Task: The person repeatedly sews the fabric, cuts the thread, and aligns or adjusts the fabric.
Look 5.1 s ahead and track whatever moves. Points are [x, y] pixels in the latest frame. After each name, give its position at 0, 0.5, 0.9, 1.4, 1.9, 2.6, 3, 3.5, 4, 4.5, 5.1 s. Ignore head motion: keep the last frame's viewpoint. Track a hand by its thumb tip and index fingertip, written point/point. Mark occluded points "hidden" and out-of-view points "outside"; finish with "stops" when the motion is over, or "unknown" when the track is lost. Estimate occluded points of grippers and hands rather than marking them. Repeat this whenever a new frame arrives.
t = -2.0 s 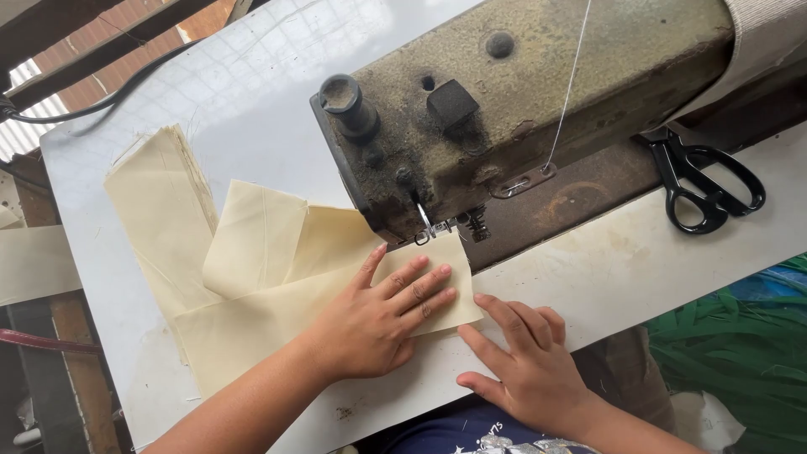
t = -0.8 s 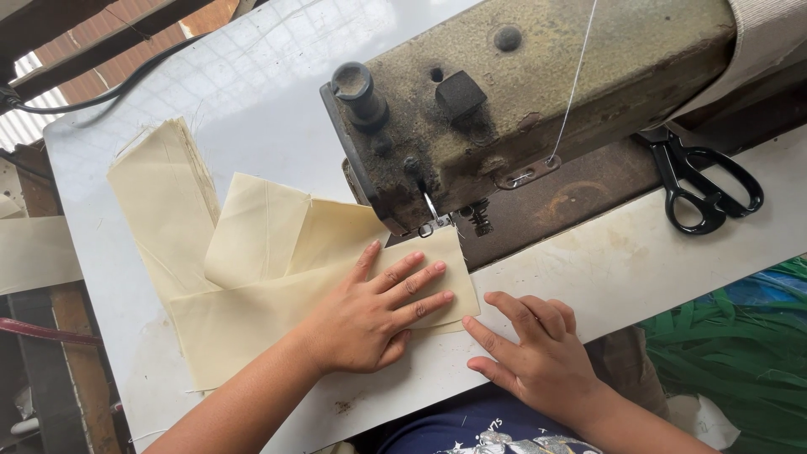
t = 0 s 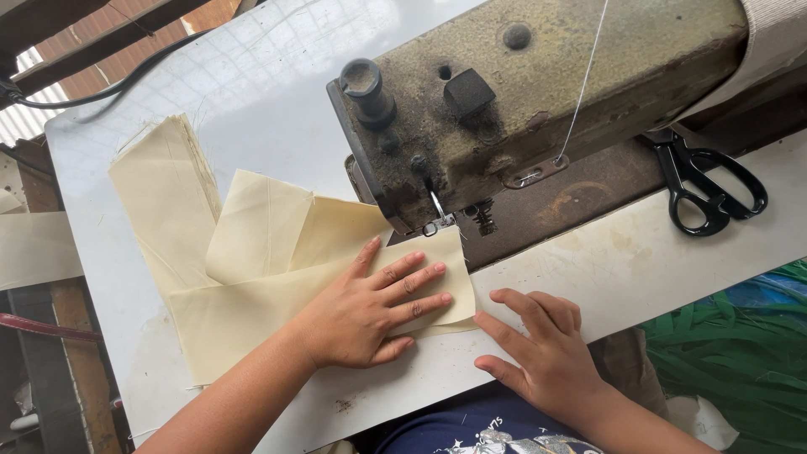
long cream fabric piece: [296, 288] [304, 305] [290, 295] [287, 289] [288, 280] [290, 282] [293, 282] [293, 278] [292, 277] [297, 288] [296, 287]
left hand: [411, 341]/[448, 300] [433, 344]/[458, 290] [419, 334]/[451, 277] [409, 331]/[443, 275] [429, 321]/[444, 258] [428, 282]/[424, 232] [430, 283]/[423, 230] [429, 287]/[422, 232] stops
right hand: [478, 360]/[479, 321] [472, 311]/[468, 271] [448, 280]/[440, 230] [442, 267]/[439, 222] [448, 286]/[443, 235] [449, 283]/[440, 235] [463, 294]/[460, 237] [471, 347]/[465, 303] [476, 340]/[470, 301] [480, 341]/[480, 284] [478, 339]/[470, 290]

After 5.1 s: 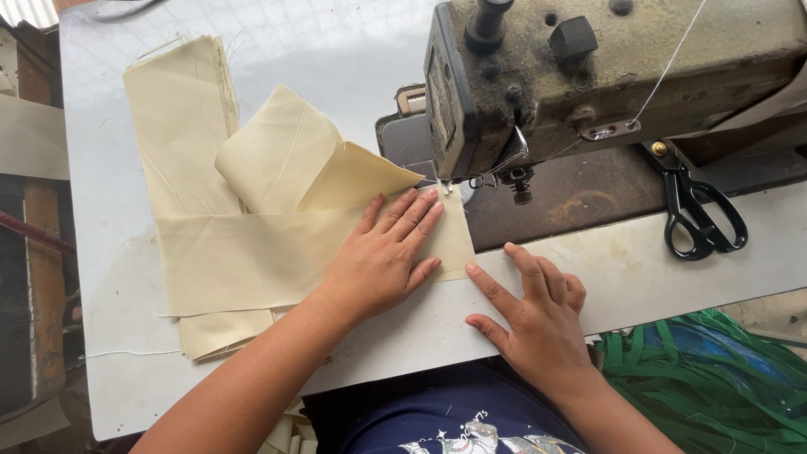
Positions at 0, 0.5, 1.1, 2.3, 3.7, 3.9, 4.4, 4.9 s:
black scissors: [683, 197] [683, 197] [683, 197] [683, 197] [683, 197] [683, 197] [688, 195] [458, 317]
long cream fabric piece: [303, 233] [300, 231] [301, 230] [299, 215] [274, 153] [271, 151] [301, 135] [296, 181]
left hand: [438, 263]/[439, 205] [439, 263]/[440, 205] [441, 269]/[444, 206] [436, 249]/[438, 189] [418, 183]/[391, 123] [417, 207]/[382, 152] [314, 42]/[328, 49] [271, 85]/[270, 90]
right hand: [470, 319]/[473, 271] [469, 319]/[474, 265] [469, 317]/[475, 264] [466, 297]/[473, 247] [622, 280]/[660, 233] [703, 262]/[744, 226] [696, 242]/[717, 234] [503, 376]/[467, 361]

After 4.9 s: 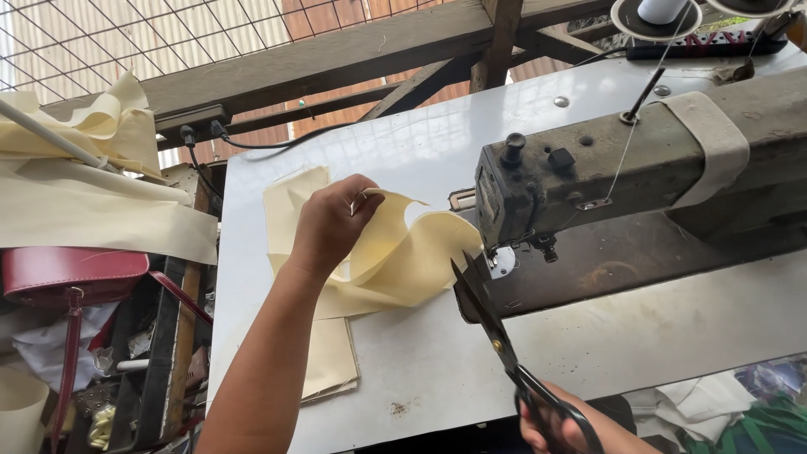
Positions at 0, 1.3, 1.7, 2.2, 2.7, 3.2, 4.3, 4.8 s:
black scissors: [511, 363] [666, 392] [684, 260] [675, 265] stops
long cream fabric piece: [385, 259] [349, 256] [352, 257] [350, 273] [350, 273] [351, 283] [344, 293] [355, 305]
left hand: [374, 198]/[373, 201] [474, 253]/[470, 245] [474, 259]/[473, 270] [479, 279]/[477, 290] [476, 293]/[475, 305] [470, 314]/[476, 324] [470, 321]/[477, 324] [478, 359]/[493, 364]
right hand: [556, 421]/[524, 419] outside/[703, 433] [699, 307]/[715, 288] outside outside outside unknown

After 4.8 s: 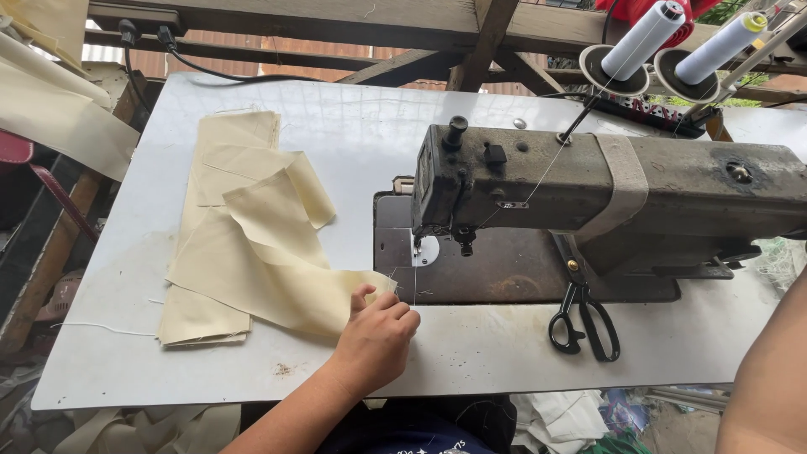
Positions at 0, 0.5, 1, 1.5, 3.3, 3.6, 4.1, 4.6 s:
black scissors: [577, 290] [577, 290] [597, 332] [438, 406] hidden hidden hidden hidden
long cream fabric piece: [275, 252] [272, 260] [265, 263] [259, 278] hidden hidden hidden hidden
left hand: [385, 334]/[398, 340] [374, 349]/[374, 361] [363, 339]/[356, 353] [364, 342]/[358, 363] [225, 333]/[219, 321] [218, 335]/[213, 326] [213, 316]/[207, 319] [213, 315]/[212, 303]

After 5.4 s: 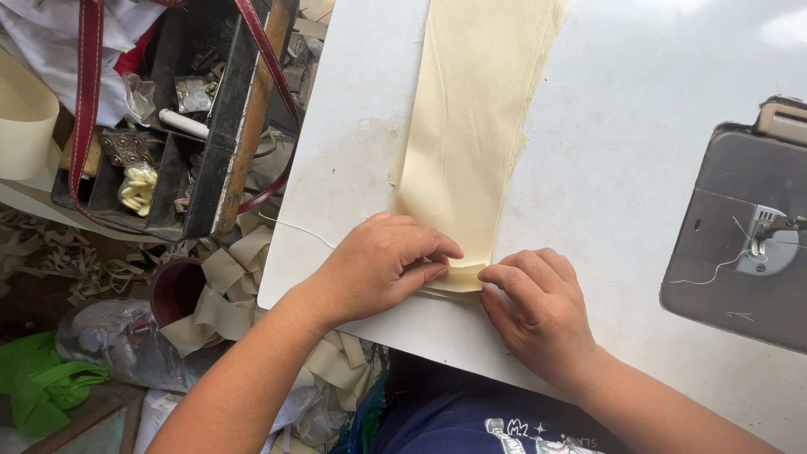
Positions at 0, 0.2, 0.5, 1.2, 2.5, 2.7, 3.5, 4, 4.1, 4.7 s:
cream fabric strip: [479, 113] [480, 106] [470, 80] [433, 105] [439, 150] stops
cream fabric strip: [464, 279] [451, 267] [471, 203] [661, 271] [766, 362] [731, 359] [601, 290] [677, 354] [671, 355] [678, 389]
left hand: [443, 267]/[455, 258] [437, 239]/[455, 221] [354, 131]/[375, 94] [242, 108]/[220, 59] [756, 452]/outside [727, 443]/[791, 413] [606, 348]/[629, 294] [524, 372]/[514, 351] [489, 353]/[475, 323] [526, 363]/[502, 307]
right hand: [487, 281]/[486, 278] [485, 276]/[479, 277] [543, 265]/[537, 274] outside outside outside [787, 372]/[799, 333] [690, 434]/[711, 348] [618, 426]/[629, 341] [567, 351]/[564, 356]

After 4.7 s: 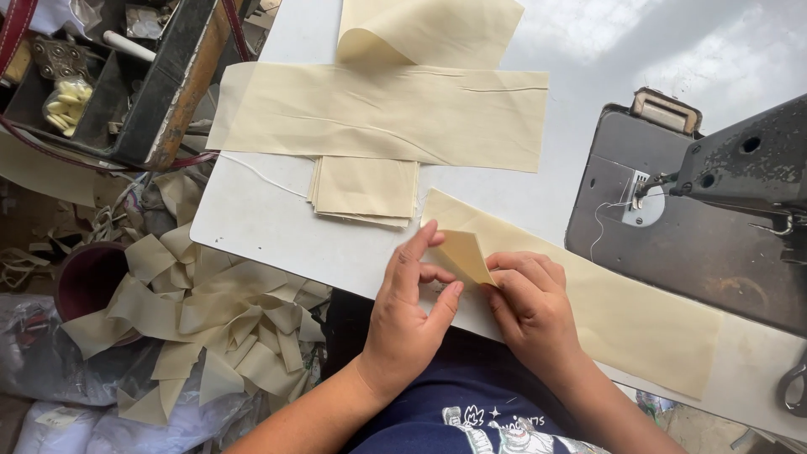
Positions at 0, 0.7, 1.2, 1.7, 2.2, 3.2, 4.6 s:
cream fabric strip: [574, 296] [579, 297] [557, 297] [560, 294] [503, 221] [509, 207] [511, 212]
left hand: [453, 286]/[433, 227] [447, 247]/[448, 211] [694, 398]/[724, 341] [662, 363]/[689, 309] [566, 289]/[595, 240] [572, 278]/[607, 231] [596, 259]/[628, 216]
right hand: [489, 283]/[487, 287] [485, 288]/[480, 285] outside [792, 334]/[772, 322] [662, 280]/[652, 252] [652, 272]/[636, 224] [645, 323]/[625, 280]

